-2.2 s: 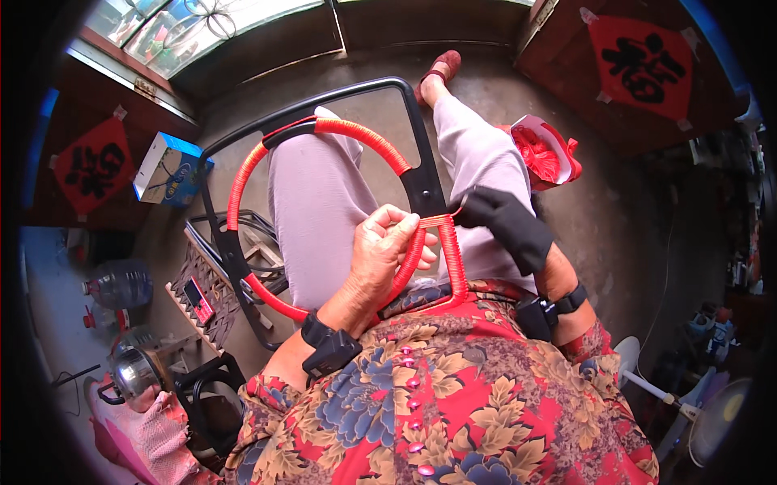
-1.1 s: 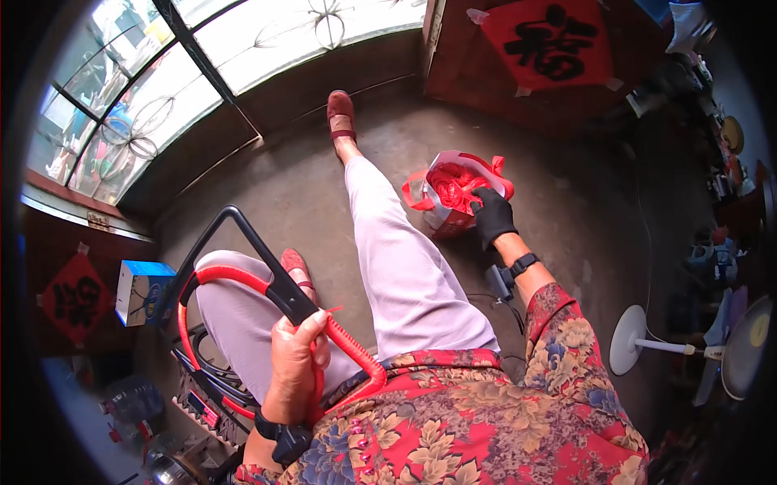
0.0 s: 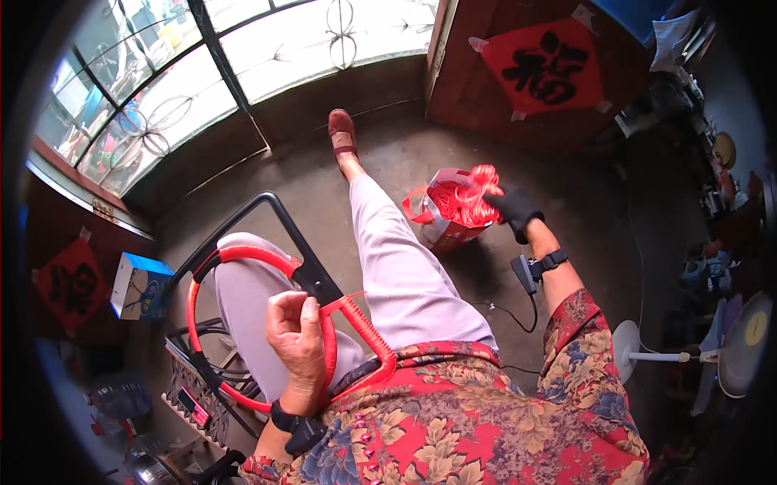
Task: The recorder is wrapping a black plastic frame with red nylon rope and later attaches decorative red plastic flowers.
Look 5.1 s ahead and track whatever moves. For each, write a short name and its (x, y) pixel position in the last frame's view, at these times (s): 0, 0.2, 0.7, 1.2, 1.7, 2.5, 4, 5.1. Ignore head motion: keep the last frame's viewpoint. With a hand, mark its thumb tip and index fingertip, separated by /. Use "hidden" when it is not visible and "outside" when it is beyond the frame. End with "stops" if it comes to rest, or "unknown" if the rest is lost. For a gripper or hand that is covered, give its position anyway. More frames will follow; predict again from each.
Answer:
black plastic frame with red-wrapped ring: (259, 321) (260, 324) (259, 319) (259, 319) (259, 319) (259, 319) (223, 284) (278, 306)
bundle of red nylon rope: (482, 194) (491, 213) (435, 238) (351, 279) (412, 280) (414, 322) (454, 277) (318, 309)
left hand: (310, 300)/(302, 298) (318, 299)/(312, 298) (335, 306)/(325, 287) (354, 295)/(346, 286) (378, 327)/(381, 287) (369, 334)/(365, 328) (247, 368)/(232, 270) (279, 359)/(294, 324)
right hand: (484, 199)/(488, 195) (491, 215)/(499, 203) (450, 246)/(441, 218) (409, 263)/(425, 223) (425, 254)/(386, 251) (393, 333)/(387, 313) (430, 267)/(427, 263) (295, 314)/(286, 303)

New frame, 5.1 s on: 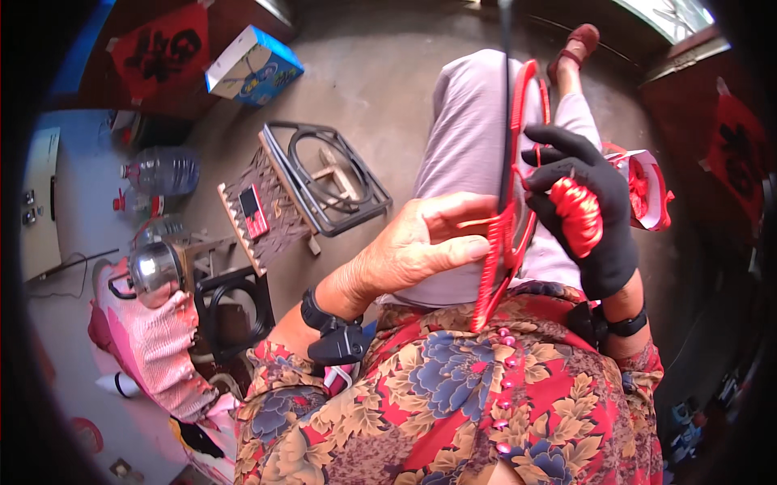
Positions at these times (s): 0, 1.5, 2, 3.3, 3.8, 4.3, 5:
black plastic frame with red-wrapped ring: (516, 176) (520, 156) (526, 156) (519, 155) (511, 149) (525, 148) (521, 149)
bundle of red nylon rope: (574, 218) (529, 238) (514, 257) (527, 243) (515, 236) (508, 252) (503, 264)
left hand: (492, 244)/(508, 205) (478, 256)/(476, 183) (481, 245)/(492, 195) (475, 240)/(488, 200) (445, 217)/(438, 219) (464, 204)/(462, 145) (432, 157)/(433, 120)
right hand: (535, 200)/(537, 183) (488, 252)/(487, 236) (517, 232)/(508, 208) (508, 242)/(512, 223) (486, 233)/(489, 207) (487, 258)/(483, 214) (487, 270)/(484, 229)

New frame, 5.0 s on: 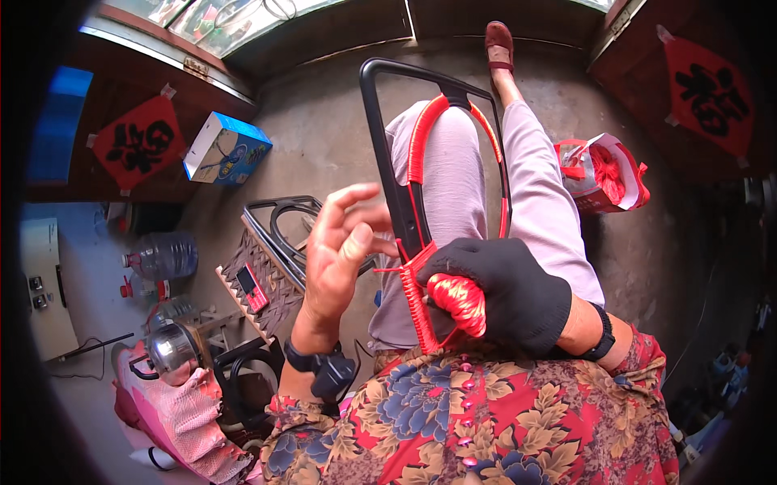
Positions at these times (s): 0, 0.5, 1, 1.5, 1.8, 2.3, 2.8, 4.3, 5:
black plastic frame with red-wrapped ring: (444, 198) (463, 198) (543, 117) (388, 230) (374, 232) (372, 237) (380, 241) (407, 250) (396, 205)
bundle of red nylon rope: (458, 302) (582, 281) (657, 263) (531, 264) (523, 260) (509, 253) (606, 248) (432, 229) (461, 289)
left hand: (370, 226)/(371, 187) (452, 324)/(467, 320) (613, 255)/(608, 234) (498, 258)/(489, 255) (486, 262)/(480, 250) (485, 255)/(477, 258) (465, 238)/(461, 237) (511, 275)/(513, 275) (447, 149)/(460, 171)
right hand: (445, 310)/(432, 276) (531, 295)/(529, 271) (632, 250)/(626, 244) (513, 268)/(515, 251) (500, 266)/(503, 247) (493, 260)/(500, 245) (627, 209)/(617, 208) (471, 254)/(446, 219) (504, 295)/(484, 262)

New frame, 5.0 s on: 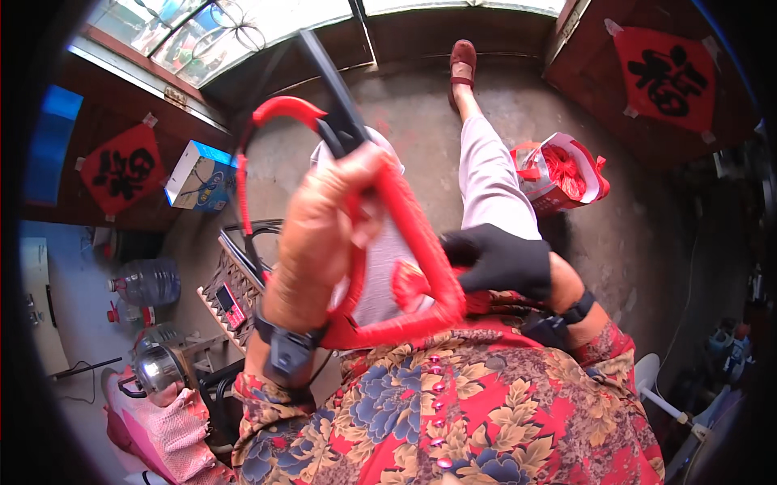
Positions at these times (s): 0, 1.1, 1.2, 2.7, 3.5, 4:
black plastic frame with red-wrapped ring: (328, 200) (347, 237) (347, 234) stops
bundle of red nylon rope: (410, 284) (473, 161) (497, 158) (509, 250) (481, 193) (534, 230)
left hand: (365, 150)/(380, 168) (454, 247)/(455, 250) (449, 244)/(449, 251) (437, 232)/(448, 242) (451, 239)/(452, 245) (443, 229)/(451, 247)
right hand: (451, 286)/(431, 258) (446, 175)/(437, 146) (465, 179)/(456, 150) (480, 274)/(478, 250) (450, 208)/(442, 188) (527, 221)/(511, 222)

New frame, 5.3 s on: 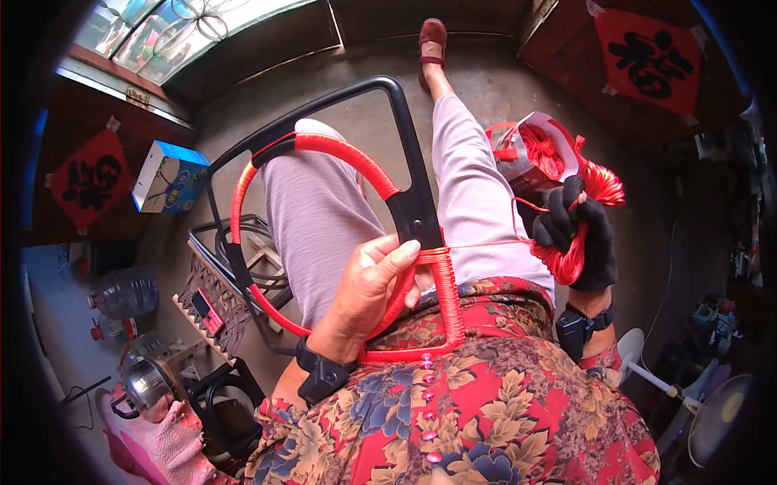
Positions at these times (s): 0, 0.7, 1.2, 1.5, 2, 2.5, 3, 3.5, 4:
bundle of red nylon rope: (583, 216) (578, 211) (565, 219) (560, 160) (411, 194) (419, 221) (389, 211) (473, 167) (593, 257)
left hand: (415, 242)/(431, 245) (438, 250)/(441, 253) (441, 251)/(447, 251) (446, 250)/(454, 251) (345, 209)/(445, 242) (356, 215)/(440, 229) (385, 229)/(439, 248) (388, 240)/(428, 250) (428, 250)/(440, 253)
right hand: (582, 198)/(579, 213) (570, 195)/(571, 203) (559, 197)/(554, 201) (570, 147)/(559, 112) (476, 222)/(459, 193) (403, 225)/(386, 203) (437, 217)/(426, 197) (518, 169)/(508, 153) (584, 236)/(577, 230)

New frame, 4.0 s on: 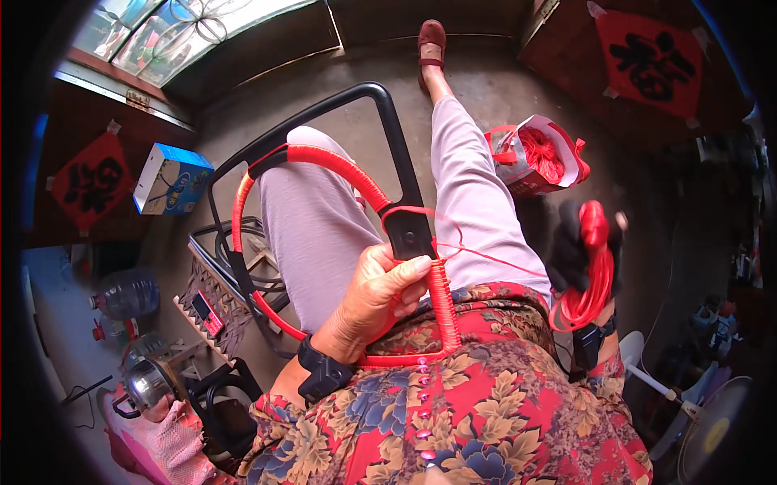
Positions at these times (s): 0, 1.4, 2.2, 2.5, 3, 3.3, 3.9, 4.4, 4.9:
bundle of red nylon rope: (590, 267) (529, 304) (528, 295) (529, 289) (549, 262) (615, 239) (452, 288) (364, 245) (500, 225)
left hand: (424, 260)/(436, 261) (432, 260)/(441, 265) (399, 245)/(409, 255) (425, 248)/(428, 247) (426, 246)/(428, 250) (427, 245)/(425, 254) (389, 241)/(399, 221) (391, 261)/(350, 233) (398, 243)/(386, 218)
right hand: (581, 245)/(575, 238) (506, 313)/(498, 293) (511, 299)/(515, 305) (518, 284)/(517, 291) (556, 222)/(538, 229) (593, 197)/(573, 198) (444, 300)/(427, 254) (401, 259)/(379, 200) (506, 233)/(492, 189)

